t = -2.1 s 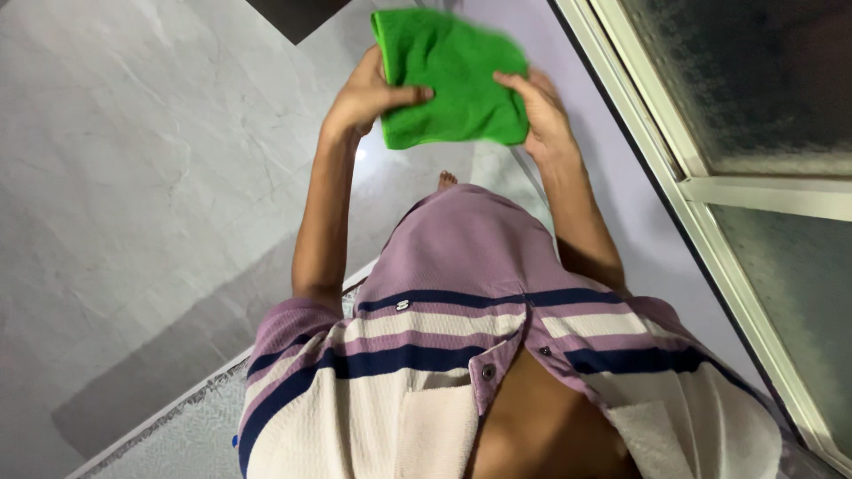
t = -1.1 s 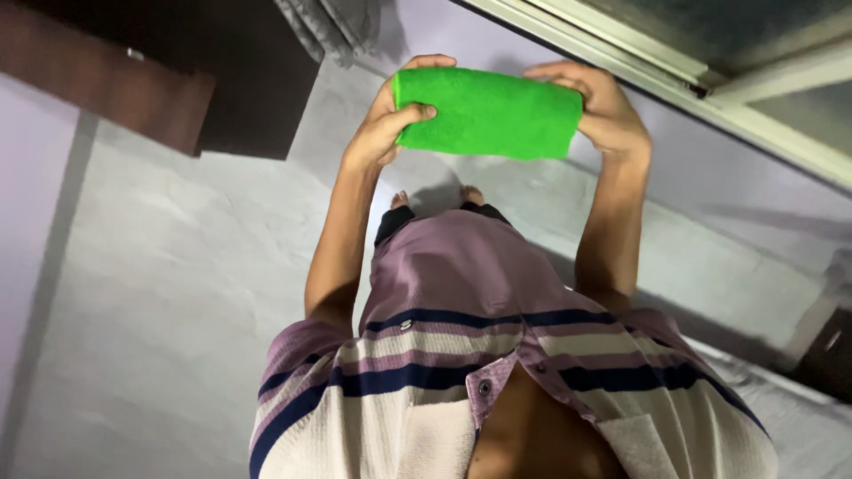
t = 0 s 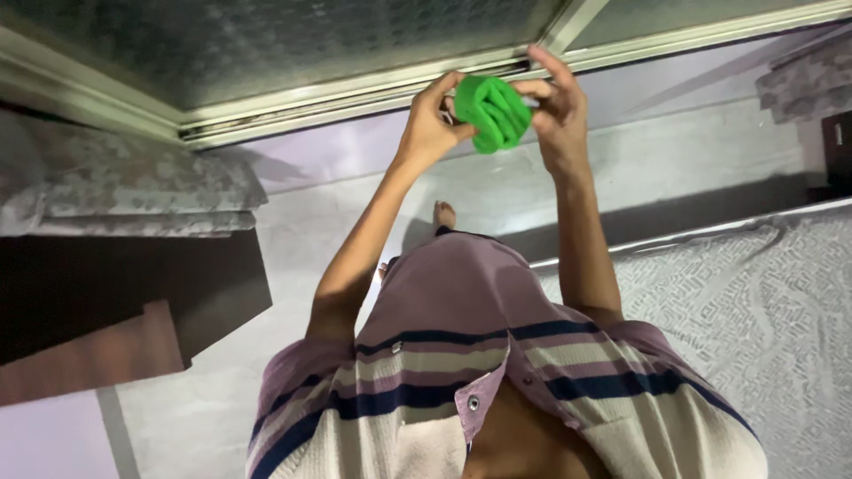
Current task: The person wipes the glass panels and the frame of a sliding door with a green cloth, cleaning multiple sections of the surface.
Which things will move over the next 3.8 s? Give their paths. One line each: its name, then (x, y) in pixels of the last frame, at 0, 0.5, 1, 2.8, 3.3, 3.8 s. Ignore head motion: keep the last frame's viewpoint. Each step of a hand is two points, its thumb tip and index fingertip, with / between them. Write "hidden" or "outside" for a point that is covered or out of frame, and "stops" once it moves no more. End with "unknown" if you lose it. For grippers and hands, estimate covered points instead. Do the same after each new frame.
green cloth: (493, 113) (505, 32) outside (416, 54) (401, 55) (420, 49)
left hand: (476, 129)/(471, 78) (493, 62)/(457, 16) unknown
right hand: (512, 124)/(528, 51) (517, 54)/(522, 36) outside (410, 100)/(405, 57) (418, 62)/(399, 41) (416, 66)/(418, 42)

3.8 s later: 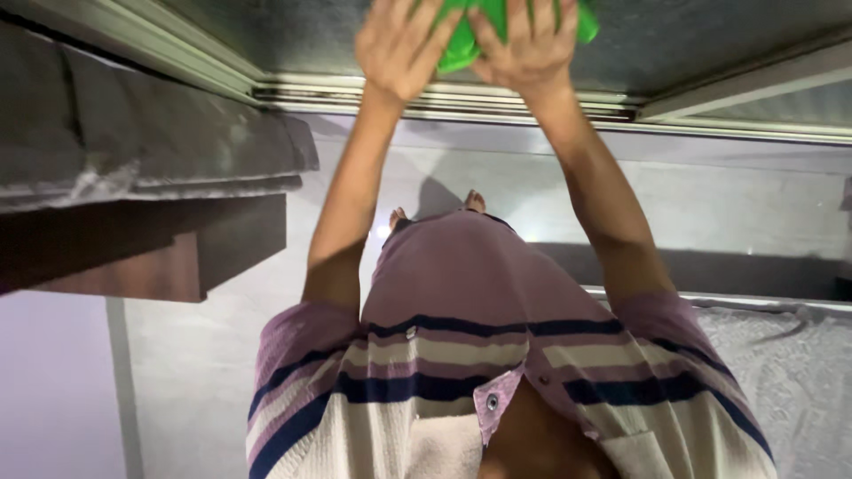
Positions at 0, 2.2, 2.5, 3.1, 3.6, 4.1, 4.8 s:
green cloth: (490, 21) hidden (512, 52) (504, 33) (497, 17) outside outside

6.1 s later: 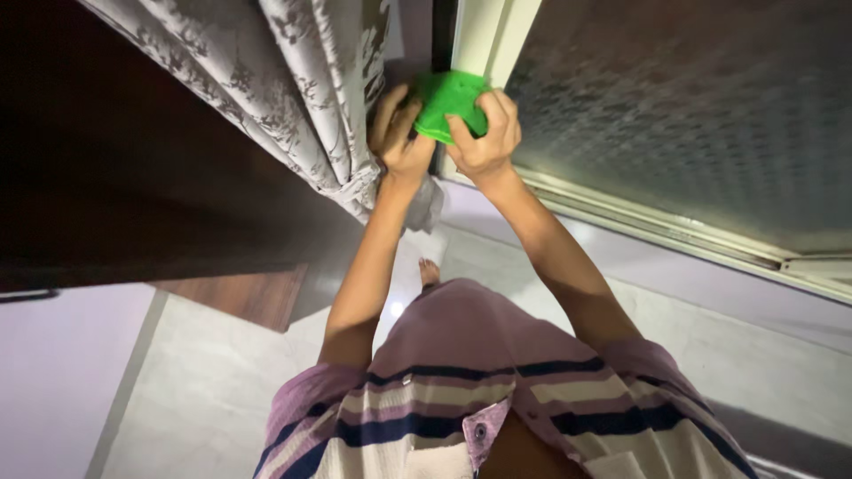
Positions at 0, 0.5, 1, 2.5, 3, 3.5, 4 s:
green cloth: (450, 104) (477, 168) (586, 195) (442, 206) (493, 208) (491, 203) (507, 224)
left hand: (429, 107)/(418, 100) (447, 195)/(445, 171) (483, 201)/(490, 183) (431, 234)/(426, 217) (442, 228)/(437, 213) (442, 209)/(434, 198) (449, 220)/(449, 218)
right hand: (442, 120)/(448, 110) (470, 181)/(468, 173) (589, 209)/(605, 192) (461, 187)/(447, 186) (498, 190)/(483, 184) (511, 189)/(500, 183) (529, 222)/(521, 209)

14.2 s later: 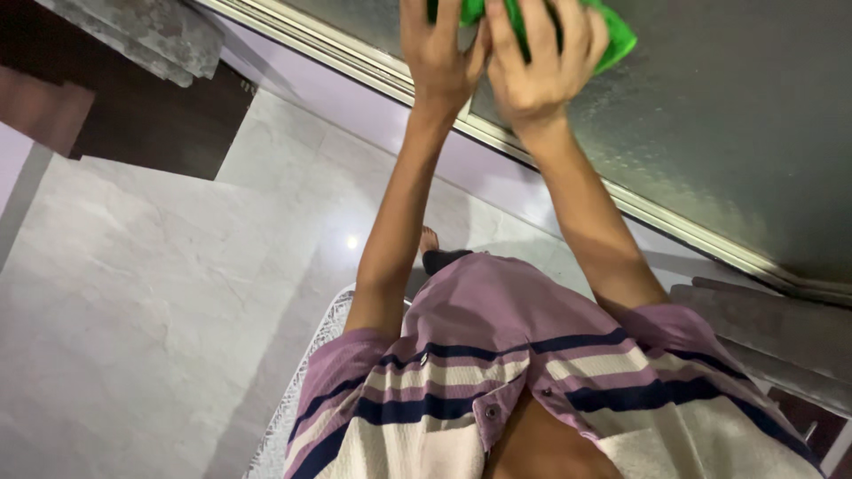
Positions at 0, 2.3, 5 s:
green cloth: (546, 24) outside outside
right hand: (498, 29)/(492, 8) outside outside

